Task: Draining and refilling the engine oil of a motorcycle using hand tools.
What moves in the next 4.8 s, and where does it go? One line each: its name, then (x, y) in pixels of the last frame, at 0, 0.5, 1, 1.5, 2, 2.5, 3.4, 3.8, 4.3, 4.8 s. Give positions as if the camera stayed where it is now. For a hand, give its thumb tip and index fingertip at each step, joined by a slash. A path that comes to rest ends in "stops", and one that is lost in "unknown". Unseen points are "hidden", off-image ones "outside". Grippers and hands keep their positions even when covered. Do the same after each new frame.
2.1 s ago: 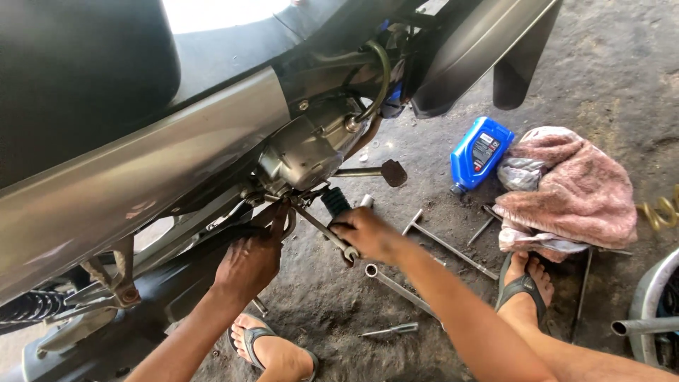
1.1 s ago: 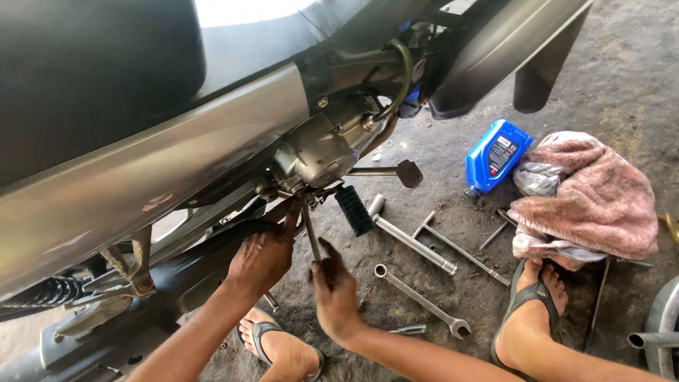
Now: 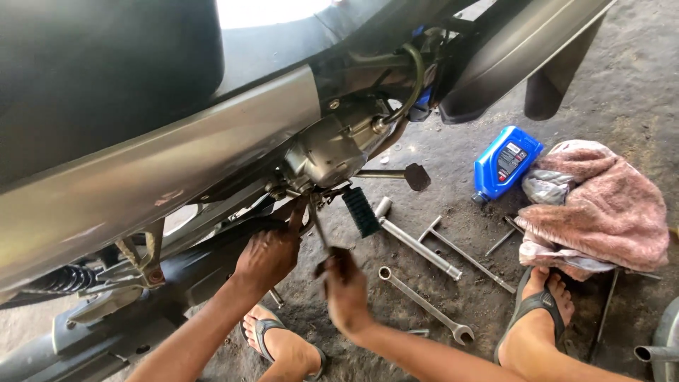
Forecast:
small combination wrench: (321, 236) (350, 212) (324, 231) (349, 195) (311, 236) (347, 210) (301, 242) (345, 209) (321, 239) (345, 193)
right hand: (334, 254)/(322, 260) (360, 240)/(354, 236) (337, 252)/(328, 252) (370, 215)/(367, 223) (314, 263)/(311, 261) (362, 225)/(357, 229) (307, 256)/(302, 251) (363, 236)/(361, 232) (329, 263)/(329, 252) (363, 209)/(361, 211)

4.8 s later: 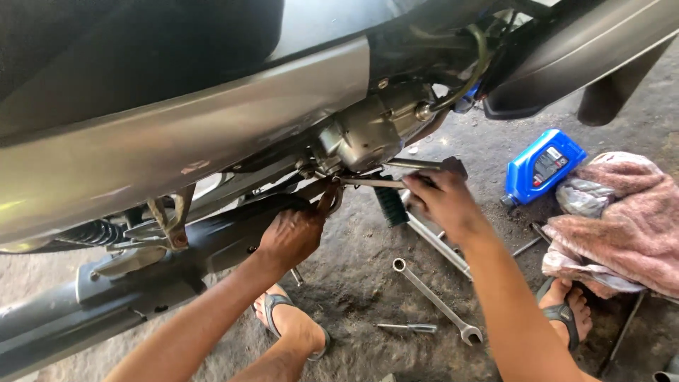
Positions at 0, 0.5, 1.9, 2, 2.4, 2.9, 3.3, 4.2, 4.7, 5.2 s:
small combination wrench: (378, 184) (330, 226) (378, 185) (381, 190) (331, 233) (379, 187) (448, 181) (393, 220) (393, 224) (363, 268)
left hand: (314, 224)/(330, 186) (313, 229)/(330, 186) (313, 227)/(332, 187) (312, 226)/(333, 184) (311, 227)/(328, 186) (326, 219)/(331, 182) (338, 197)/(336, 171) (344, 193)/(338, 174) (341, 188)/(333, 175) (368, 236)/(360, 220)
right hand: (395, 203)/(392, 204) (322, 249)/(323, 245) (405, 187)/(404, 201) (399, 190)/(400, 217) (333, 255)/(330, 246) (401, 188)/(399, 203) (475, 164)/(474, 173) (423, 173)/(414, 192) (421, 177)/(410, 196) (377, 205)/(353, 220)

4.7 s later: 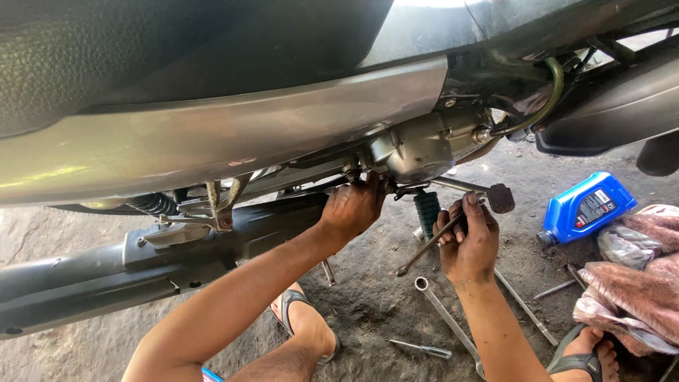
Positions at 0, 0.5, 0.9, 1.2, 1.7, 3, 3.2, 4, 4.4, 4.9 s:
small combination wrench: (434, 240) (393, 280) (394, 255) (391, 244) (384, 224) (398, 214) stops
bent metal kick-start lever: (329, 273) (329, 273) (329, 273) (329, 273) (363, 223) (372, 216) (375, 218) (370, 225) (373, 227) (374, 231)
left hand: (381, 193)/(374, 179) (408, 248)/(404, 231) (388, 231)/(385, 224) (385, 241)/(375, 231) (359, 230)/(361, 230) (352, 216)/(364, 223) (356, 219)/(364, 224) (346, 213)/(338, 236) (351, 216)/(345, 242) (349, 219)/(344, 245)
right hand: (472, 198)/(456, 216) (420, 218)/(392, 228) (389, 254)/(383, 263) (406, 243)/(413, 237) (377, 244)/(375, 237) (398, 232)/(399, 224) (403, 228)/(406, 218) (394, 219)/(401, 224) (394, 216)/(401, 225) (393, 219)/(402, 218)

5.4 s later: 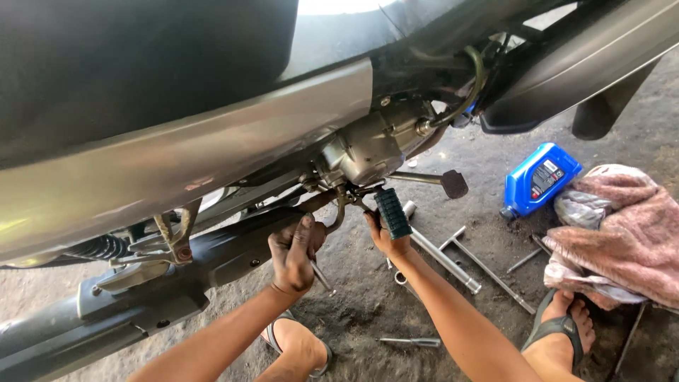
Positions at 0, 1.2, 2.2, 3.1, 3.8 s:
small combination wrench: (366, 209) (359, 203) (376, 295) stops
bent metal kick-start lever: (329, 229) (348, 252) (334, 257) stops
left hand: (312, 220)/(311, 249) (330, 248)/(324, 277) (319, 234)/(317, 257) (328, 238)/(330, 261) (312, 226)/(314, 249)
right hand: (366, 216)/(373, 215) (366, 212)/(371, 212) (355, 240)/(357, 239) (356, 242)/(344, 223) (351, 242)/(354, 223)

